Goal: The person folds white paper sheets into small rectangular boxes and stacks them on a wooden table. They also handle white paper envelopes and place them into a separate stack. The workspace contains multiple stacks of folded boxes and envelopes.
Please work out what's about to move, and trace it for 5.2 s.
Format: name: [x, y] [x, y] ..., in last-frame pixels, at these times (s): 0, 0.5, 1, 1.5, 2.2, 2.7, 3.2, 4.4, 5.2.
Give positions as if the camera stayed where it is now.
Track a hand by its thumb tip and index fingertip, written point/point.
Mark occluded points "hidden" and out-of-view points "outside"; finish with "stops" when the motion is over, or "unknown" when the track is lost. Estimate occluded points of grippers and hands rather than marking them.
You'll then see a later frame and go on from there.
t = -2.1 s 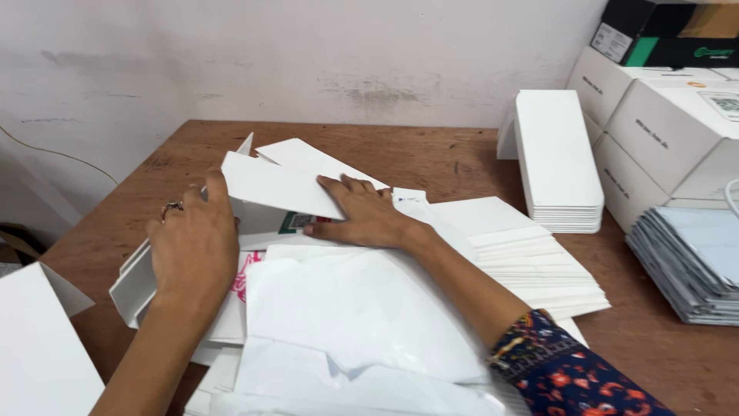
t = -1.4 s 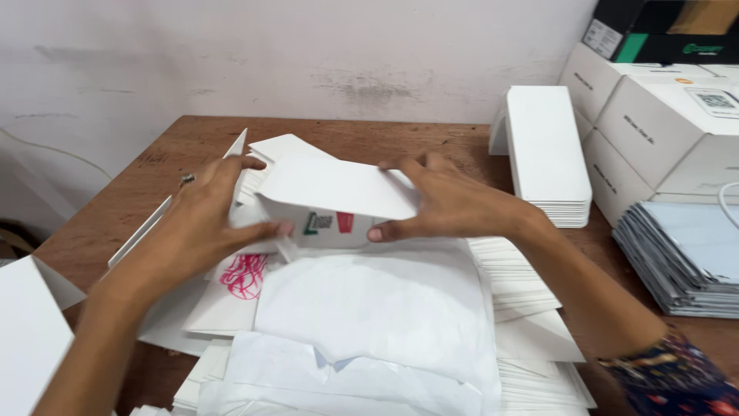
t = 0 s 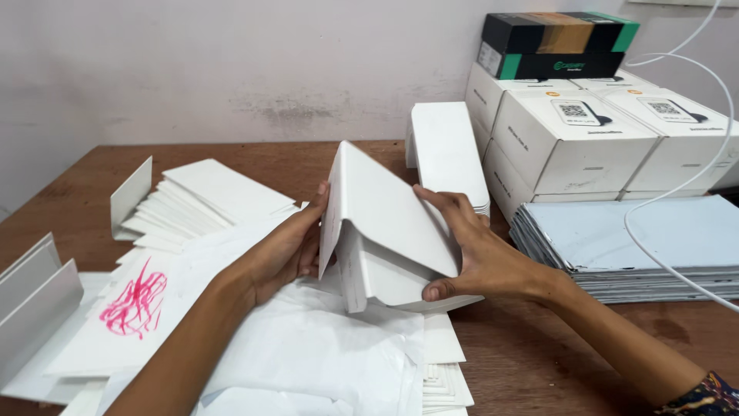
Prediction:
bunch of white folded stands: [387, 229] [383, 237] [389, 241] [379, 231] [454, 137] [448, 140] [444, 141] [393, 160] [393, 160]
white folded QR stand: [132, 194] [132, 194] [132, 194] [132, 194] [132, 194] [132, 194] [132, 194] [99, 175] [44, 184]
left hand: [318, 183]/[336, 241] [319, 190]/[325, 174] [364, 264]/[344, 172] [327, 214]/[334, 159] [441, 176]/[419, 159] [443, 183]/[421, 164] [445, 181]/[398, 159] [91, 179]/[89, 174] [1, 149]/outside
right hand: [425, 307]/[422, 189] [426, 323]/[417, 213] [437, 308]/[429, 231] [430, 322]/[415, 224] [424, 170]/[474, 142] [423, 185]/[467, 156] [438, 184]/[462, 158] [241, 324]/[235, 283] [242, 328]/[240, 284]

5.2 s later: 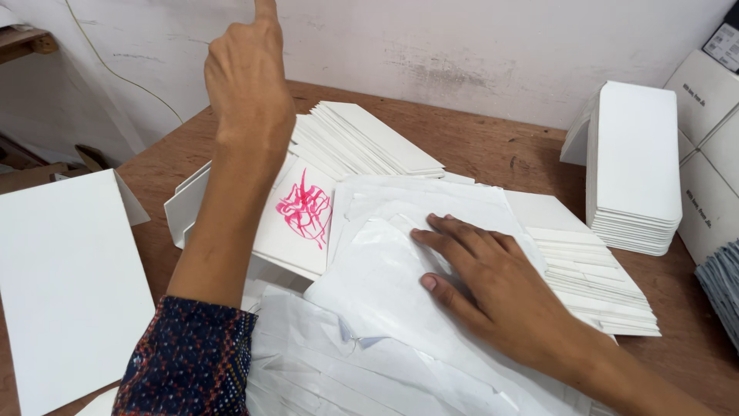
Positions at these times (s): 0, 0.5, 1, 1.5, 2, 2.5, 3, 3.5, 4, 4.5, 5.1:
white folded QR stand: [281, 98] [260, 95] [403, 241] [431, 238] [433, 247] [432, 240] [431, 244] [457, 216] [539, 150] [544, 179] [517, 233]
white folded QR stand: [227, 218] [227, 218] [227, 218] [236, 216] [238, 216] [239, 221] [126, 254] [330, 184] [500, 208] [523, 143] [504, 240]
left hand: [253, 61]/[253, 5] [181, 21]/[158, 15] [339, 99]/[318, 55] [238, 197]/[241, 176] [247, 187]/[233, 157] [224, 192]/[219, 177] [182, 169]/[182, 149] [200, 74]/[208, 35] [424, 118]/[441, 87] [465, 132]/[486, 95] [471, 158]/[479, 127]
right hand: [427, 281]/[421, 237] [454, 276]/[450, 236] [482, 242]/[474, 225] [494, 236]/[486, 231] [483, 252]/[471, 238] [477, 245]/[474, 233] [477, 248]/[469, 241] [512, 222]/[496, 222] [554, 182]/[512, 204] [554, 224]/[552, 228] [534, 285]/[553, 234]

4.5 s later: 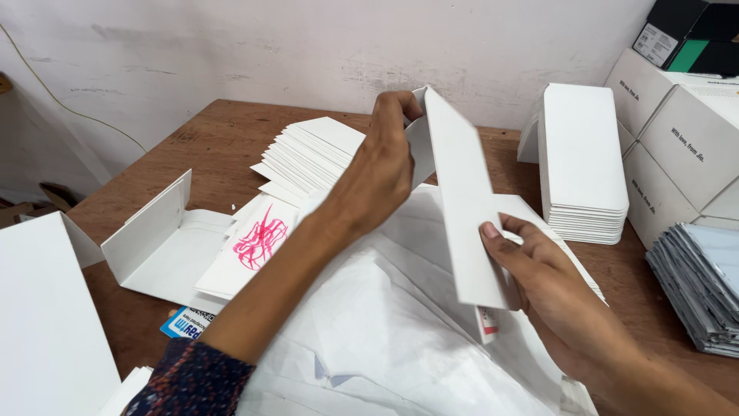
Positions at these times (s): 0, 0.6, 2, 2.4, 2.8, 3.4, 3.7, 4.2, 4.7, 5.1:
white folded QR stand: [464, 191] [441, 246] [576, 117] [582, 137] [578, 131] [574, 131] [577, 129] [576, 127] [577, 129] [565, 143]
white folded QR stand: [430, 162] [438, 252] hidden hidden hidden hidden hidden hidden hidden hidden
left hand: [395, 149]/[408, 113] [408, 173]/[413, 143] [570, 176]/[537, 145] [559, 192]/[552, 169] [556, 181]/[535, 167] [557, 184]/[533, 169] [557, 186]/[514, 163] [540, 222]/[532, 144] [551, 223]/[512, 161] [467, 172]/[473, 152]
right hand: [487, 231]/[493, 232] [477, 290]/[495, 238] [609, 127]/[629, 94] [607, 151]/[629, 129] [528, 163]/[610, 126] [534, 169]/[599, 128] [532, 171]/[618, 126] [524, 151]/[635, 117] [527, 159]/[619, 128] [479, 156]/[506, 123]

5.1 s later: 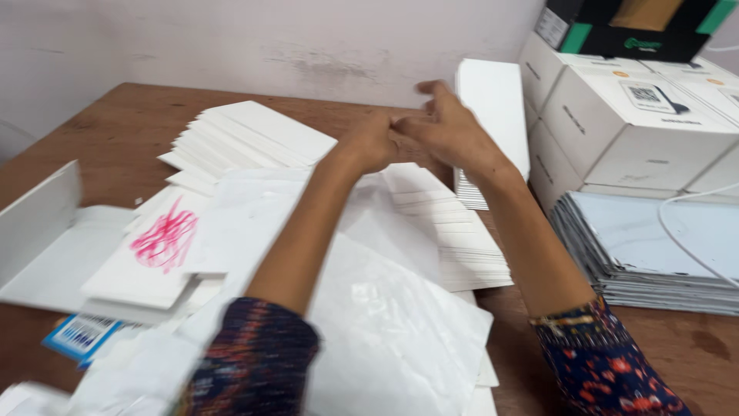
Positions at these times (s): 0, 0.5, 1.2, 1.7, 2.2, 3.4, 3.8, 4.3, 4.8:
bunch of folded stands with red Airtel QR face: [58, 248] [58, 248] [62, 260] outside outside [491, 60] [494, 111] [491, 107] [493, 103]
white cards with pink scribble: [164, 237] [164, 237] [174, 224] [173, 231] [161, 238] stops
left hand: [395, 145]/[400, 125] outside outside outside outside [456, 107]/[435, 42] [480, 150]/[459, 104] [485, 157]/[458, 112] [463, 178]/[460, 127]
right hand: [398, 127]/[426, 93] [94, 358]/[122, 270] [172, 277]/[119, 244] [115, 333]/[146, 248] outside [522, 81]/[544, 26] [518, 132]/[533, 100] [522, 134]/[532, 106] [518, 154]/[527, 120]

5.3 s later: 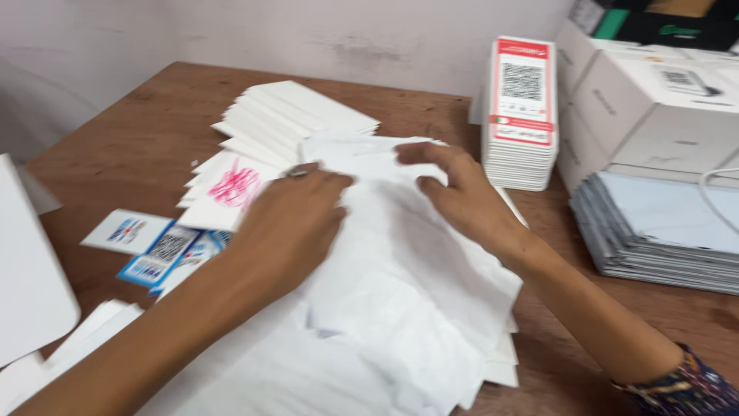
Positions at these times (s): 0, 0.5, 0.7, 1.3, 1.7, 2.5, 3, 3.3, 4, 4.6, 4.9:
plain white folded stand: [25, 266] outside outside [273, 133] [523, 57] [535, 81] [532, 84] [534, 85] [534, 93] stops
bunch of white-backed hiring flyers: [242, 376] [242, 376] [242, 376] [242, 376] [242, 376] [242, 376] [242, 376] [242, 376] [242, 376] [205, 383] [255, 349]
left hand: [341, 213]/[347, 186] outside outside [231, 169]/[222, 115] [486, 107]/[473, 56] [522, 131]/[494, 94] [523, 139]/[493, 98] [494, 123]/[485, 116] [402, 200]/[396, 146] outside outside/[198, 383]
right hand: [421, 186]/[401, 158] [102, 304]/[90, 261] [51, 307]/[62, 253] [326, 141]/[321, 93] [560, 58]/[580, 20] [556, 116]/[568, 97] [563, 126]/[572, 104] [553, 124]/[587, 85] [453, 220]/[436, 169] outside outside/[335, 348]

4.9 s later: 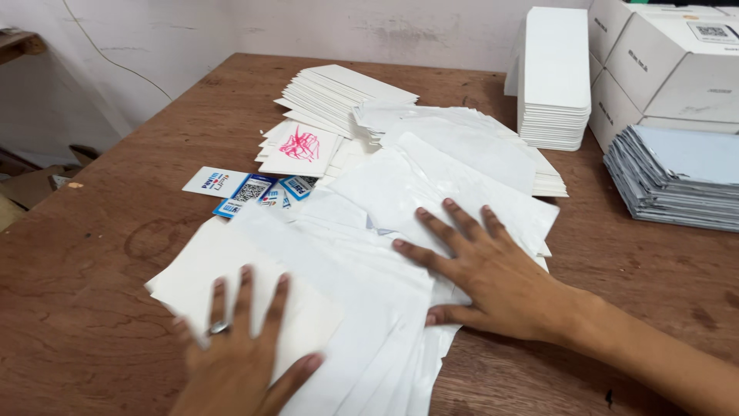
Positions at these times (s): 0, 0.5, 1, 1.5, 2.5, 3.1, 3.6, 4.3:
bunch of white-backed hiring flyers: [306, 295] [380, 223] [387, 240] [375, 239] [408, 171] [416, 185] [415, 190] [412, 201]
left hand: [316, 353]/[287, 271] [416, 236]/[364, 180] [380, 206]/[372, 183] [372, 219]/[373, 202] [246, 132]/[229, 109] [335, 168]/[316, 144] [332, 189]/[325, 165] [334, 202]/[319, 163]
right hand: [422, 318]/[392, 238] [486, 226]/[481, 187] [482, 244]/[437, 221] [470, 300]/[407, 247] [491, 171]/[479, 168] [501, 149]/[501, 141] [500, 173]/[506, 160] [487, 201]/[482, 185]

